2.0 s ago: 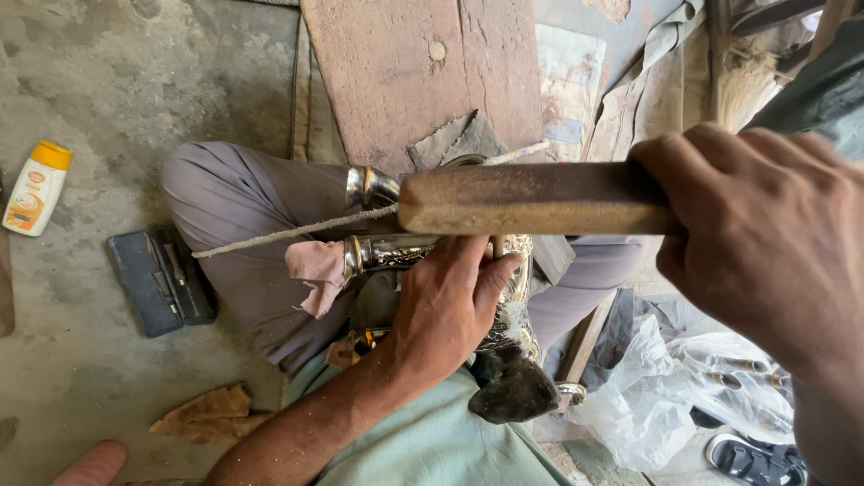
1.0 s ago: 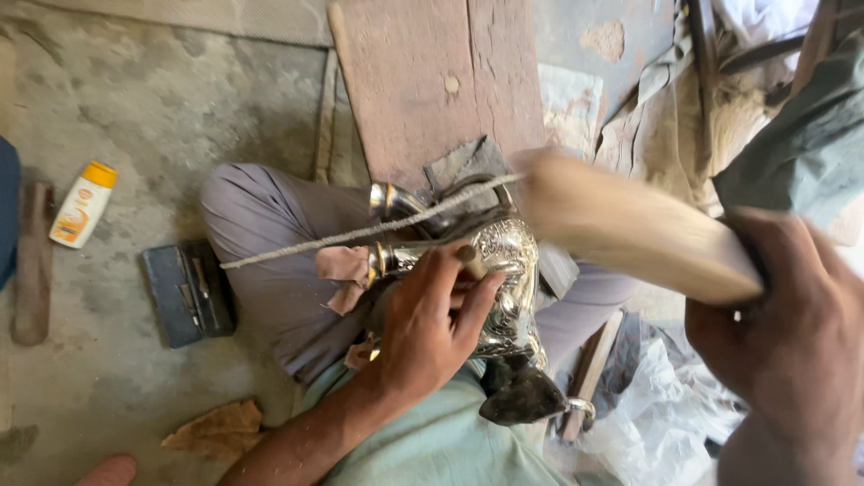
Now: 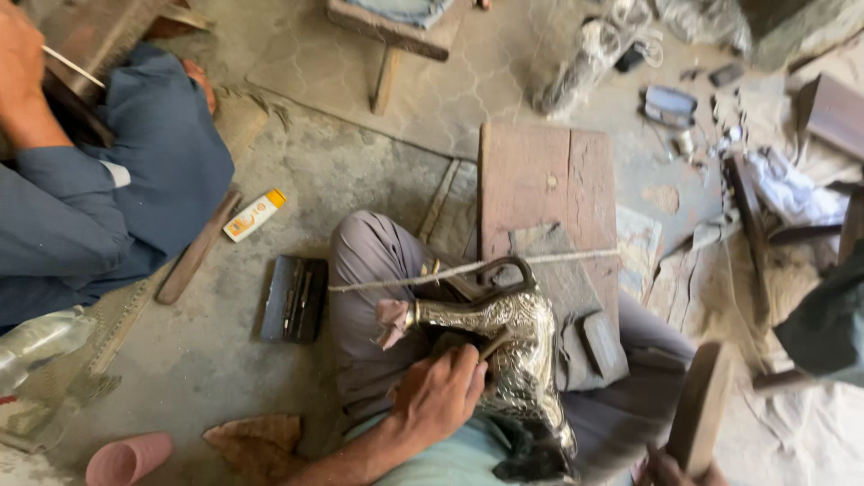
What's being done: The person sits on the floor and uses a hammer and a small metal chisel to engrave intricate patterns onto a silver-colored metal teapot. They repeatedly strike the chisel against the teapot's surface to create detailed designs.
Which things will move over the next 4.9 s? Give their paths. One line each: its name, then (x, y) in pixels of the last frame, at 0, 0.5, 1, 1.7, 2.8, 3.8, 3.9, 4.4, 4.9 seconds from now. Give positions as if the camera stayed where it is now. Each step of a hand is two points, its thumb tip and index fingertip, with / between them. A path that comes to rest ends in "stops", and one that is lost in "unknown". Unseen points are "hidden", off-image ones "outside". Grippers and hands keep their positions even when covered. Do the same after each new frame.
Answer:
wooden mallet stick: (662, 436) (700, 441) (716, 286) (518, 281) (518, 296) (684, 304) (623, 349) (619, 357) (635, 344)
small metal chisel: (491, 347) (472, 344) (481, 326) (482, 328) hidden (512, 359) (511, 359) stops
engraved silver metal teapot: (513, 362) (524, 365) (501, 353) (500, 357) (503, 368) (516, 348) (517, 361) (523, 383) (517, 364)
left hand: (486, 365)/(471, 363) (493, 356)/(480, 349) (503, 342)/(486, 330) (497, 337)/(486, 339) (494, 345)/(486, 338) (519, 376)/(518, 355) (516, 377)/(518, 354) (516, 377)/(520, 347) (514, 379)/(512, 355)

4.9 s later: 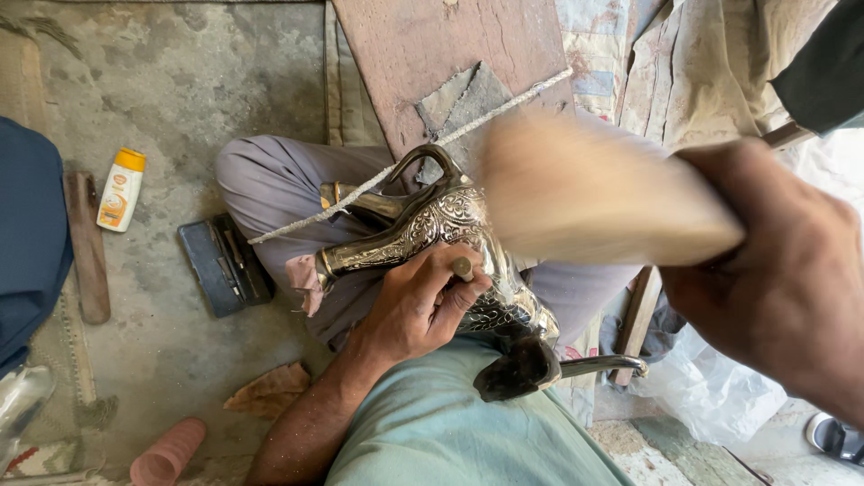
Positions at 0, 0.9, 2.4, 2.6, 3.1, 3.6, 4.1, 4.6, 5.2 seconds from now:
wooden mallet stick: (628, 200) (577, 244) (657, 241) (748, 206) (643, 265) (700, 236) (638, 270) (697, 267) (620, 296)
small metal chisel: (463, 270) hidden (491, 276) (507, 278) (508, 284) (517, 280) (515, 279) (512, 277) (495, 261)
engraved silver metal teapot: (479, 270) (486, 295) (492, 266) (489, 266) (492, 258) (500, 258) (501, 255) (509, 266) (496, 264)
left hand: (481, 289)/(470, 262) (475, 292)/(469, 267) (496, 298)/(503, 254) (501, 299)/(519, 256) (507, 298)/(527, 254) (506, 300)/(529, 258) (506, 300)/(521, 263) (506, 298)/(516, 265) (514, 305)/(535, 270)
right hand: (666, 234)/(672, 166) (664, 261)/(662, 193) (692, 266)/(700, 210) (663, 269)/(675, 226) (669, 253)/(679, 229) (664, 255)/(664, 223) (660, 274)/(664, 229) (659, 298)/(677, 243) (672, 322)/(672, 265)

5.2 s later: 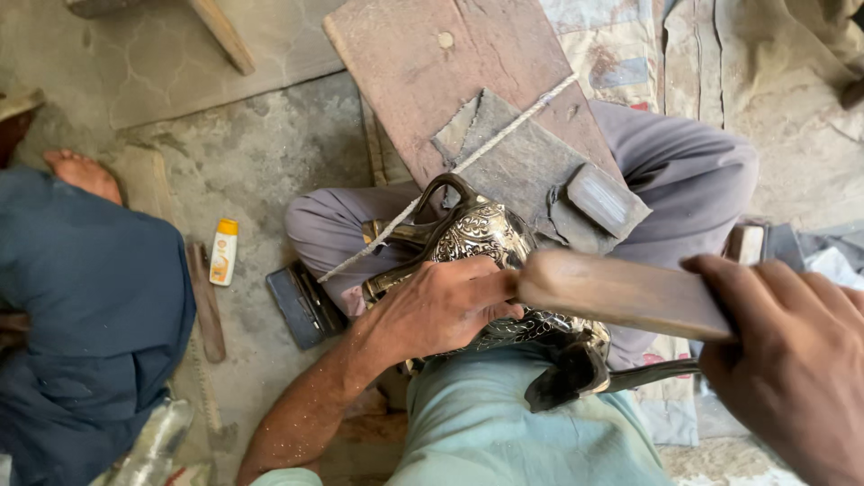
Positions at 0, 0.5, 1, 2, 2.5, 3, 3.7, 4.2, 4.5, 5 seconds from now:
wooden mallet stick: (648, 297) (823, 261) (676, 155) (592, 231) (643, 210) (585, 250) (580, 249) (561, 256) (652, 214) (588, 246)
small metal chisel: (493, 274) (470, 261) (516, 263) (509, 272) (511, 275) hidden hidden hidden (517, 279) (512, 282)
engraved silver metal teapot: (497, 277) (492, 286) (496, 289) (505, 305) (508, 298) (514, 309) (522, 310) (512, 305) (503, 296) (505, 306)
left hand: (521, 314)/(535, 279) (488, 291)/(479, 253) (514, 293)/(514, 251) (513, 297)/(508, 262) (513, 302)/(514, 271) (514, 302)/(512, 271) (512, 309)/(516, 283) (512, 308)/(525, 274) (516, 304)/(531, 264) (516, 303)/(533, 265)
right hand: (713, 322)/(701, 259) (724, 284)/(761, 277) (634, 259)/(659, 218) (663, 280)/(671, 222) (645, 282)/(660, 231) (674, 274)/(662, 225) (677, 279)/(663, 225) (646, 276)/(638, 227) (645, 281)/(652, 232) (654, 273)/(656, 243)

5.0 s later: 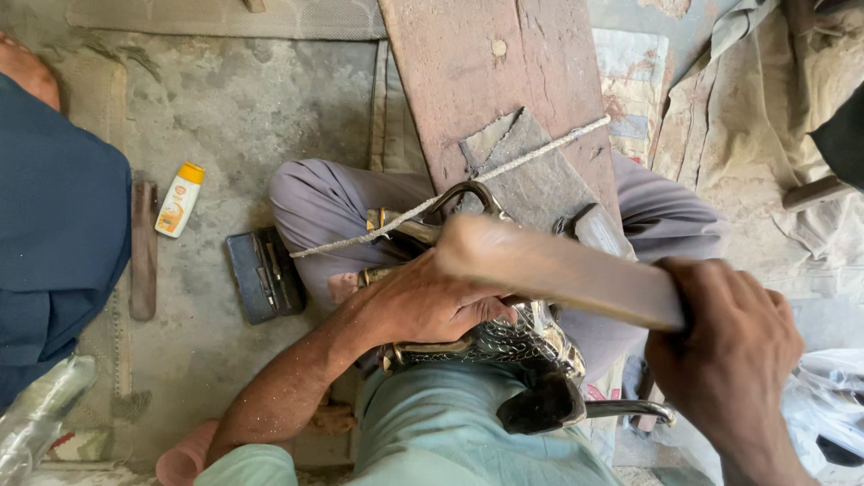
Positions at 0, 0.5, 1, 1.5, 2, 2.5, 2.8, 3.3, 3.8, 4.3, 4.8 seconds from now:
wooden mallet stick: (583, 278) (658, 276) (759, 264) (697, 268) (602, 272) (702, 253) (739, 268) (605, 290) (732, 261) (604, 297) (702, 288)
small metal chisel: (513, 300) (523, 295) (528, 294) (530, 296) (523, 296) (476, 250) (534, 278) (529, 303) (548, 298) stops
engraved silver metal teapot: (502, 321) (501, 314) (504, 313) (507, 314) (512, 325) (511, 308) (514, 315) stops
left hand: (512, 320)/(537, 286) (511, 319)/(532, 287) (508, 315)/(546, 274) (503, 312)/(548, 276) (497, 316)/(528, 289) (498, 291)/(488, 257) (533, 317)/(544, 267) (537, 325)/(549, 287) (536, 326)/(545, 291) (537, 326)/(542, 293) (530, 329)/(545, 291)
right hand: (639, 313)/(647, 287) (632, 319)/(651, 283) (643, 322)/(663, 290) (647, 308)/(679, 277) (645, 310)/(660, 275) (656, 308)/(691, 298) (649, 307)/(668, 302) (626, 303)/(650, 294) (634, 302)/(648, 292) (632, 306)/(653, 291) (614, 315)/(638, 301)

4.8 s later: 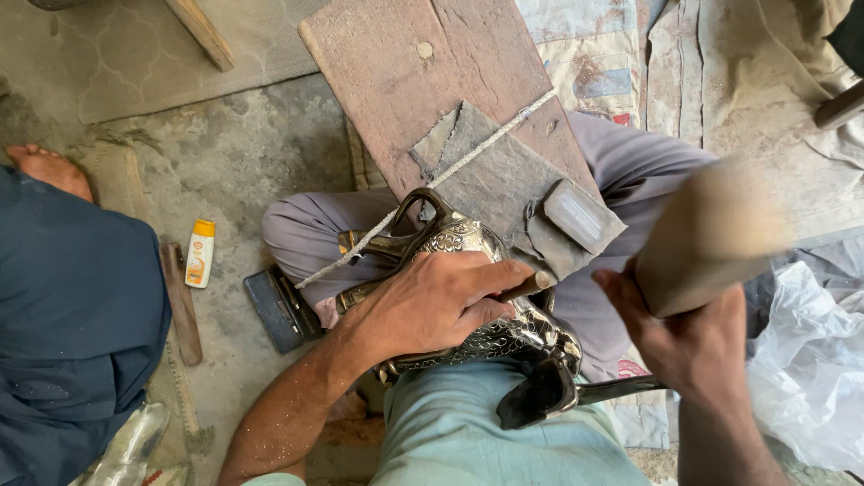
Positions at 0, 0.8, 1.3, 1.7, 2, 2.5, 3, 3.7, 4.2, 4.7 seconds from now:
wooden mallet stick: (702, 246) (573, 249) (640, 198) (692, 174) (596, 229) (576, 239) (583, 219) (634, 229) (575, 265) (664, 213)
small metal chisel: (525, 286) (495, 281) (504, 273) (504, 273) (501, 272) (496, 274) (505, 270) (510, 274) (492, 284) (502, 269)
engraved silver metal teapot: (497, 311) (494, 318) (497, 309) (506, 308) (503, 310) (509, 311) (513, 303) (505, 304) (495, 309) (491, 301)
left hand: (509, 318)/(521, 277) (501, 308)/(501, 269) (502, 307)/(507, 261) (503, 306)/(502, 267) (502, 305)/(505, 261) (502, 300)/(499, 262) (505, 300)/(505, 262) (500, 304)/(506, 266) (500, 305)/(512, 260) (498, 300)/(505, 254)
right hand: (609, 289)/(632, 270) (619, 277)/(622, 236) (624, 265)/(624, 227) (612, 260)/(618, 233) (623, 261)/(629, 223) (637, 272)/(646, 232) (628, 275)/(639, 236) (623, 275)/(625, 232) (624, 286)/(634, 248) (620, 269)/(647, 234)

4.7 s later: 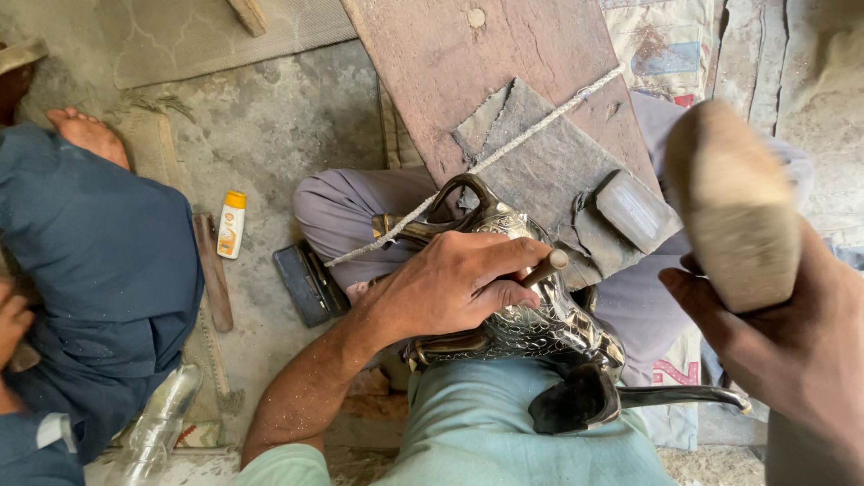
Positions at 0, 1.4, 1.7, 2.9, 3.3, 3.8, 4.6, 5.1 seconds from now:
wooden mallet stick: (736, 216) (794, 205) (735, 237) (621, 256) (732, 191) (612, 231) (595, 244) (620, 238)
small metal chisel: (543, 270) (542, 279) (543, 280) (527, 285) (495, 270) (505, 272) (497, 279) (504, 274)
engraved silver metal teapot: (529, 304) (532, 312) (532, 310) (526, 317) (505, 308) (513, 316) stops
left hand: (536, 303)/(547, 254) (529, 304)/(547, 265) (532, 309)/(544, 272) (515, 299)/(534, 274) (504, 304)/(501, 251) (513, 303)/(501, 264) (507, 309)/(502, 273) (505, 307)/(503, 270)
right hand: (676, 276)/(712, 238) (668, 278)/(677, 248) (676, 286)/(686, 253) (665, 294)/(681, 248) (684, 285)/(738, 217) (690, 268)/(716, 174) (693, 291)/(692, 197) (711, 304)/(708, 214)

